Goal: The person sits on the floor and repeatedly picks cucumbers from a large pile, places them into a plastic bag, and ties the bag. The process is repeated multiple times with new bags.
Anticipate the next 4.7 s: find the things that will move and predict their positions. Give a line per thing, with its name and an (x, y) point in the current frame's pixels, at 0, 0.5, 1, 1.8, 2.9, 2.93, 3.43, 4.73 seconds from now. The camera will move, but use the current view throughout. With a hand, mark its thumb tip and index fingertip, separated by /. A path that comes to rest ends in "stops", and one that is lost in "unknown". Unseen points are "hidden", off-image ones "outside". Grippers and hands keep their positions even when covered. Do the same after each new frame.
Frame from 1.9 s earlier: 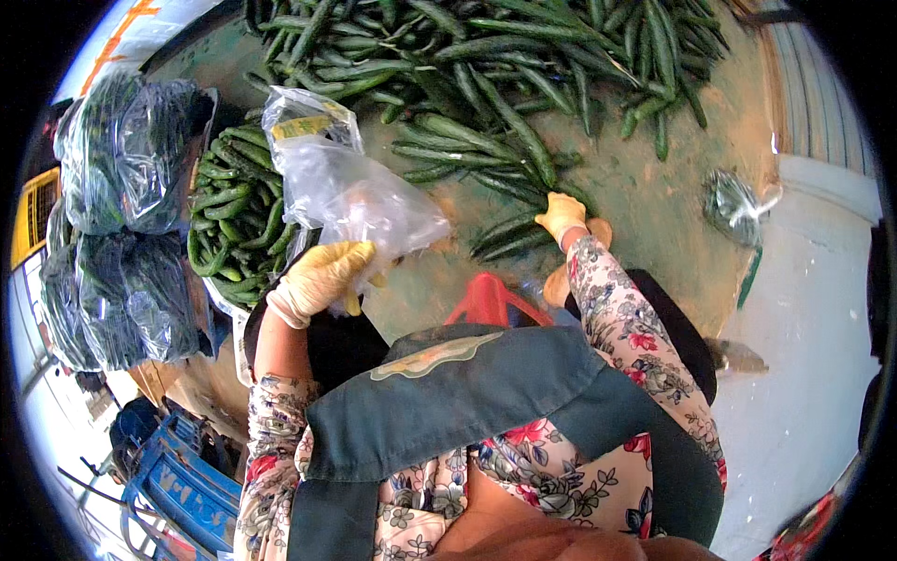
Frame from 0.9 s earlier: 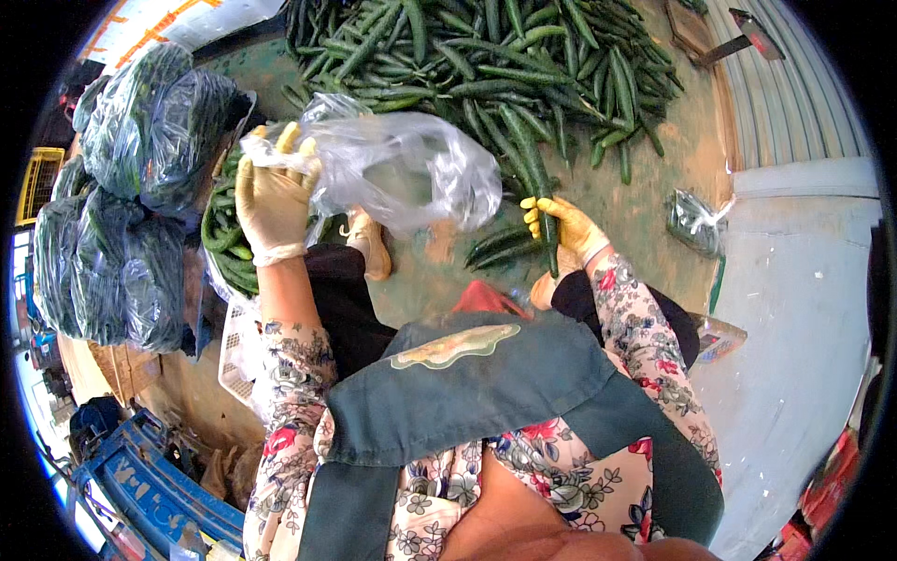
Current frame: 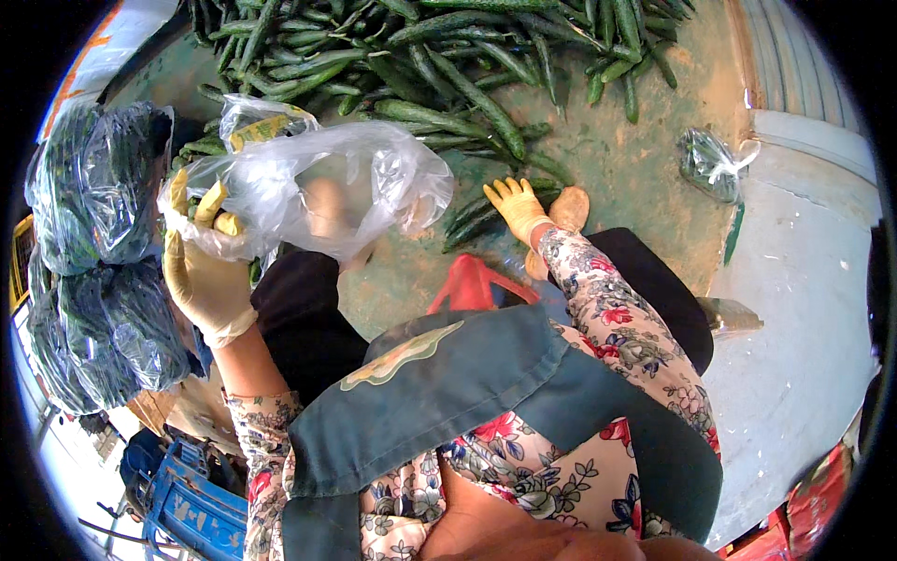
clear plastic bag: (334, 185) (324, 183) (329, 197) (335, 183) (321, 183) (322, 187) (399, 268) (438, 278)
bunch of cucumbers: (479, 217) (476, 214) (491, 216) (478, 225) (479, 221) (483, 220) (661, 132) hidden
left hand: (168, 235)/(190, 174) (171, 227)/(192, 175) (184, 232)/(205, 174) (190, 218)/(216, 167) (182, 229)/(208, 169) (184, 228)/(210, 169) (247, 290)/(291, 175) (446, 330)/(466, 315)
right hand: (509, 207)/(488, 185) (506, 201)/(485, 186) (538, 195)/(530, 191) (507, 207)/(493, 198) (519, 225)/(506, 204) (524, 226)/(512, 202) (605, 166)/(610, 112) (459, 152)/(449, 142)

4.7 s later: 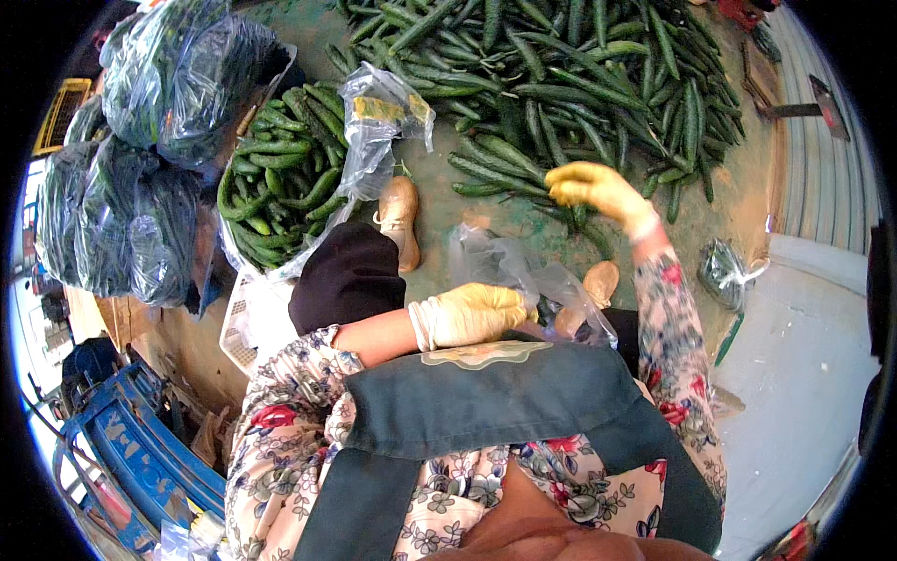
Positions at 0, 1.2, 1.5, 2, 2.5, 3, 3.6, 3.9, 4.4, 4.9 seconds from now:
clear plastic bag: (526, 280) (486, 267) (512, 256) (494, 254) (538, 257) (523, 251) (528, 238) (530, 239) (541, 287) (514, 318)
green cucumber: (484, 188) (434, 181) (442, 170) hidden hidden hidden hidden hidden hidden hidden
curved green cucumber: (493, 174) (493, 174) (445, 181) stops
thick green cucumber: (512, 157) (512, 157) (512, 157) (472, 188) (480, 187) stops
slender green cucumber: (596, 236) (596, 236) (596, 236) (596, 236) (572, 223) (540, 252) (556, 152) (562, 179) (594, 181) (517, 225)
long green cucumber: (552, 140) (552, 140) (552, 140) (552, 140) (552, 140) (552, 140) (569, 145) (580, 173) (624, 167) (532, 230)
left hand: (521, 323)/(534, 320) (491, 316)/(499, 317) (492, 299)/(504, 308) (493, 281)/(511, 281) (503, 291)/(522, 275) (511, 298)/(534, 280) (493, 256)/(513, 239) (497, 258)/(513, 241) (496, 234)/(515, 209) (465, 214)/(492, 199)
right hand: (559, 196)/(550, 187) (456, 224)/(465, 196) (533, 197)/(547, 173) (486, 240)/(492, 202) (591, 248)/(603, 244) (567, 264)/(570, 246) (565, 187)/(577, 177) (570, 198)/(556, 196) (614, 202)/(569, 168) (512, 284)/(502, 236)

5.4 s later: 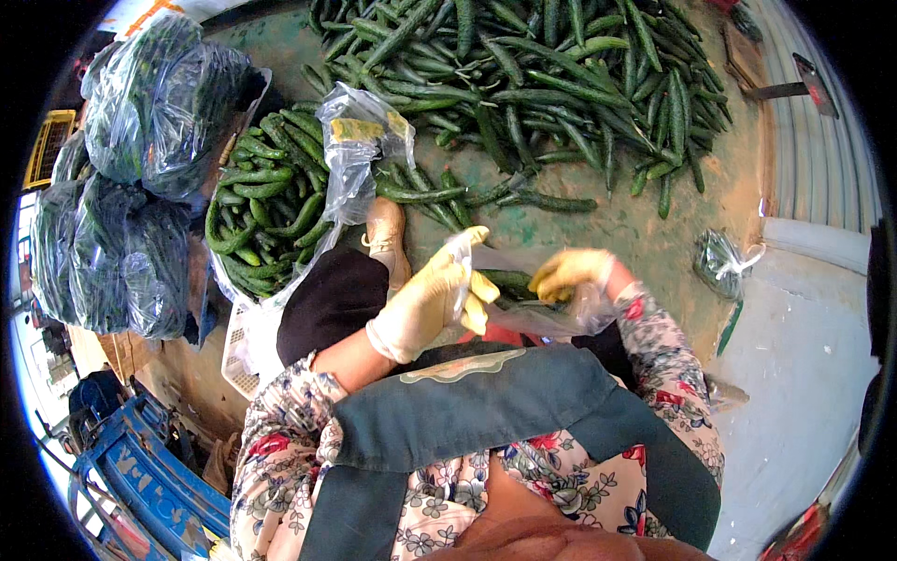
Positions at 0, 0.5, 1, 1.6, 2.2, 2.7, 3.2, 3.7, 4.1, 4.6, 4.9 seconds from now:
clear plastic bag: (530, 292) (500, 247) (519, 265) (502, 277) (480, 240) (514, 275) (516, 284) (482, 245) (499, 260) (488, 252) (494, 246)
bumpy green cucumber: (492, 137) (488, 129) (517, 149) (510, 289) hidden hidden hidden hidden hidden hidden hidden
green cucumber: hidden hidden hidden hidden (446, 132) (503, 187) (524, 295) hidden hidden hidden hidden
green cucumber: hidden hidden hidden hidden hidden hidden (464, 136) (444, 114) (480, 150) hidden hidden
left hand: (463, 263)/(484, 237) (465, 260)/(478, 233) (464, 256)/(481, 230) (437, 247)/(462, 225) (447, 254)/(467, 234) (455, 253)/(472, 230) (497, 304)/(518, 272) (469, 278)/(487, 245) (474, 283)/(498, 263) (468, 269)/(492, 251) (463, 266)/(489, 246)
right hand: (544, 289)/(537, 283) (485, 161)/(507, 158) (537, 153)/(506, 160) (524, 301)/(516, 294) (448, 140)/(446, 145) (533, 214)/(510, 219) (503, 244)/(499, 241) (465, 166)/(469, 149) (516, 223)/(504, 210) (485, 187)/(499, 181) (497, 191)/(507, 186)

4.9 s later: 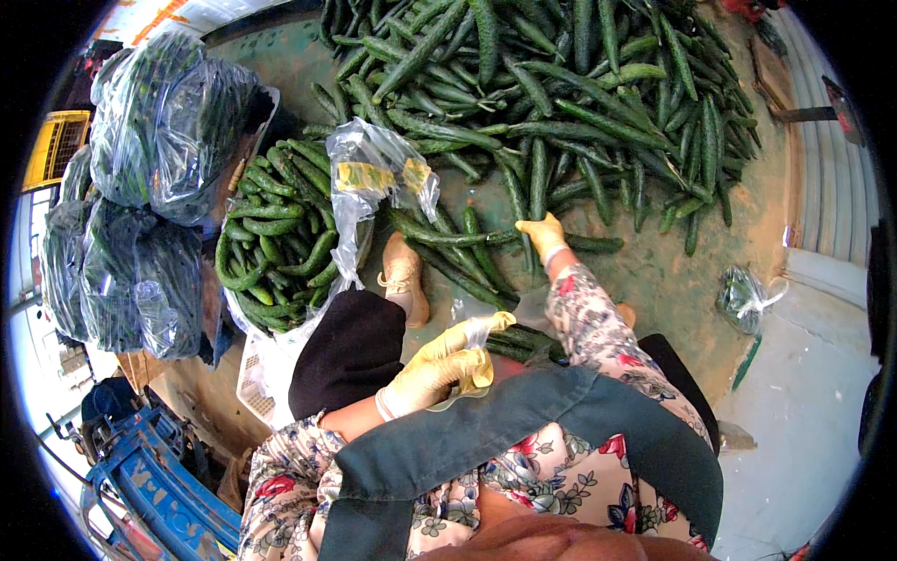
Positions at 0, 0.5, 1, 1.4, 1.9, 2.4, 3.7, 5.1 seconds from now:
clear plastic bag: (512, 330) (582, 376) (563, 385) (595, 372) (588, 342) (561, 338) (556, 334) (589, 378)
pair of long cucumbers: (530, 189) (652, 223) (634, 291) (728, 267) (653, 309) (674, 317) stops
bent dark cucumber: (589, 243) (589, 243) (589, 243) (589, 243) (589, 243) (548, 240) hidden hidden
thin straight cucumber: hidden hidden hidden (603, 191) (603, 191) (603, 191) (595, 185) (686, 261)
left hand: (478, 360)/(507, 321) (504, 348)/(524, 297) (498, 297)/(521, 262) (524, 344)/(542, 292) (521, 413)/(540, 399) (524, 408)/(544, 389) (490, 346)/(506, 303) (502, 333)/(525, 285)
right hand: (517, 225)/(527, 218) (628, 260)/(617, 235) (577, 323)/(567, 277) (689, 273)/(698, 268) (637, 323)/(648, 326) (567, 259)/(569, 239) (587, 223)/(599, 212) (653, 311)/(658, 306)

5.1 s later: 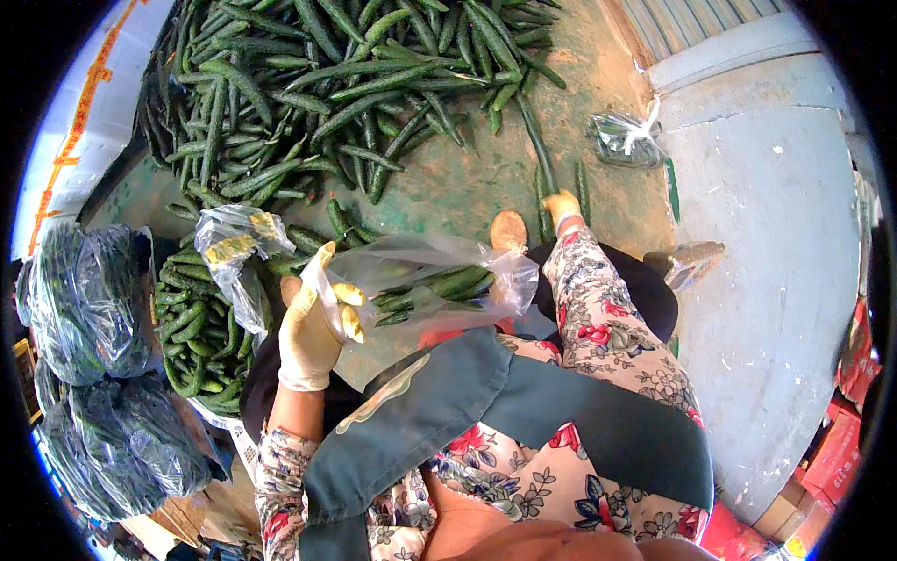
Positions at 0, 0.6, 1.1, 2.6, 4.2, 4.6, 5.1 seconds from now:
clear plastic bag: (435, 283) (415, 253) (370, 251) (411, 311) (387, 241) (404, 292) (399, 291)
thin straight cucumber: (538, 143) (555, 176) (553, 185) stops
pair of cucumbers: hidden (375, 140) (352, 144) (194, 360) hidden hidden hidden
slender green cucumber: hidden hidden hidden hidden (423, 150) (434, 154) (429, 203)
tapered green cucumber: hidden hidden hidden hidden (416, 118) (441, 175) (438, 181)
left hand: (309, 285)/(336, 244) (321, 269)/(348, 238) (303, 281)/(338, 252) (304, 283)/(334, 243) (294, 280)/(341, 250) (299, 287)/(341, 250) (300, 305)/(344, 261)
right hand: (546, 205)/(549, 199) (551, 197)/(552, 196) (376, 164)/(393, 173) (443, 210)/(412, 188) (437, 168)/(441, 167) (460, 208)/(462, 203) (468, 212)/(473, 203)

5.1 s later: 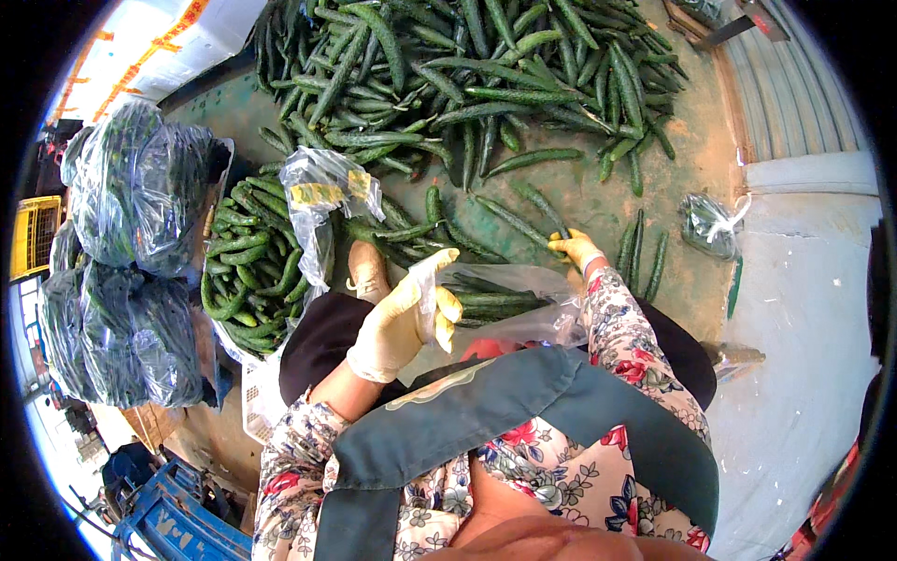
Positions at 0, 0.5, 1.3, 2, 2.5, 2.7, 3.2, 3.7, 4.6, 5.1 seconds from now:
clear plastic bag: (505, 304) (492, 266) (502, 239) (498, 304) (477, 279) (470, 260) (465, 250) (486, 308) (498, 322) (525, 328)
tapered green cucumber: (542, 208) (544, 174) (544, 174) (544, 174) (544, 174) (544, 174) (544, 174) hidden hidden hidden
pair of cucumbers: (533, 158) (533, 158) (520, 149) (517, 202) (396, 232) hidden hidden hidden hidden hidden
long scarred cucumber: hidden hidden hidden hidden hidden (505, 135) (497, 177) (507, 181) (475, 213) (490, 216)
left hand: (407, 287)/(451, 257) (424, 289)/(463, 271) (415, 263)/(448, 252) (392, 258)/(424, 233) (402, 296)/(448, 270) (395, 284)/(441, 266) (385, 272)/(434, 260) (406, 275)/(441, 253) (476, 315)/(486, 321) (481, 311)/(494, 309)
right hand: (547, 242)/(553, 235) (521, 249)/(523, 234) (544, 174)/(538, 155) (494, 240)/(481, 213) (497, 230)/(491, 241) (494, 152)/(499, 154) (496, 181)/(490, 181) (518, 216)/(497, 205) (520, 159)/(500, 171) (484, 212)/(471, 195)

